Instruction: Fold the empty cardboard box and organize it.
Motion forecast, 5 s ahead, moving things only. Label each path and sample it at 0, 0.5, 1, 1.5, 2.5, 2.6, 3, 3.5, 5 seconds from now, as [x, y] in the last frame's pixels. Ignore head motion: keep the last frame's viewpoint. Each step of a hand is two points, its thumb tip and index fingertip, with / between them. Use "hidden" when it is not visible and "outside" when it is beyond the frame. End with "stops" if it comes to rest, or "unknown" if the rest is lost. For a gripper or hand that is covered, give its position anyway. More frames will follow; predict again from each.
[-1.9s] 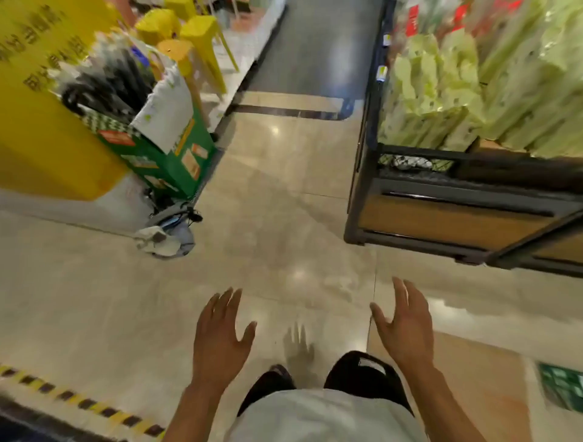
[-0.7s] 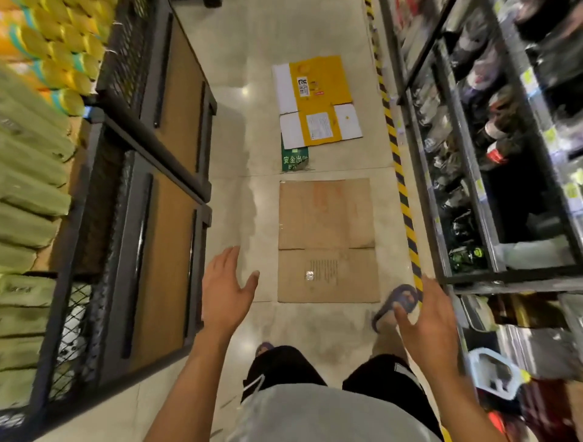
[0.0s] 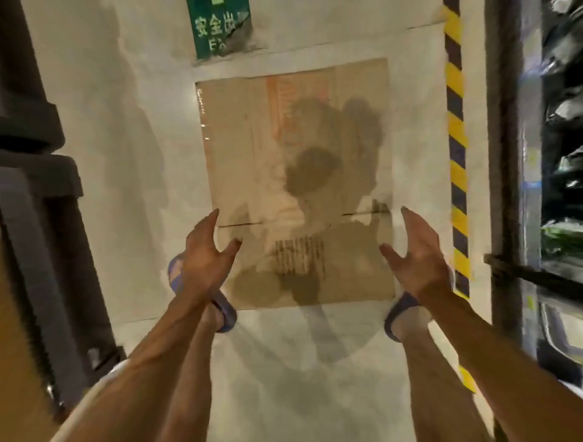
flattened brown cardboard box with orange print: [299, 185] [299, 185] [297, 184] [312, 64] hidden hidden hidden outside outside
left hand: [239, 237]/[216, 213] [239, 211]/[213, 210] [225, 222]/[223, 217] [130, 176]/[121, 167] unknown
right hand: [380, 243]/[406, 215] [364, 204]/[389, 201] [377, 206]/[380, 206] [504, 140]/[506, 137] unknown

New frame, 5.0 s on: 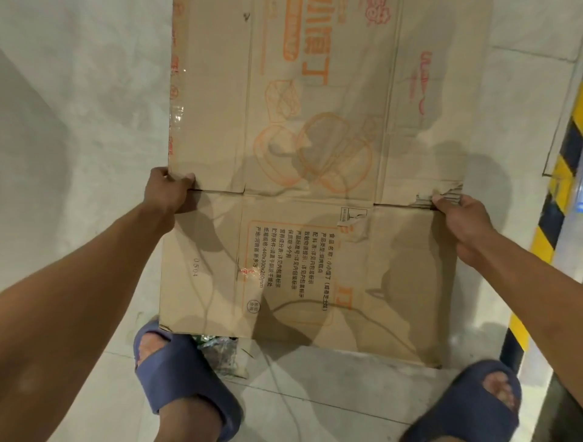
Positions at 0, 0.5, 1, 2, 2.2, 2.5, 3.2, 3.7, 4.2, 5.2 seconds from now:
flattened brown cardboard box with orange print: [316, 159] [316, 174] hidden hidden hidden hidden hidden hidden hidden outside
left hand: [190, 174]/[178, 174] [183, 194]/[176, 189] unknown
right hand: [431, 190]/[435, 194] [458, 203]/[462, 204] unknown

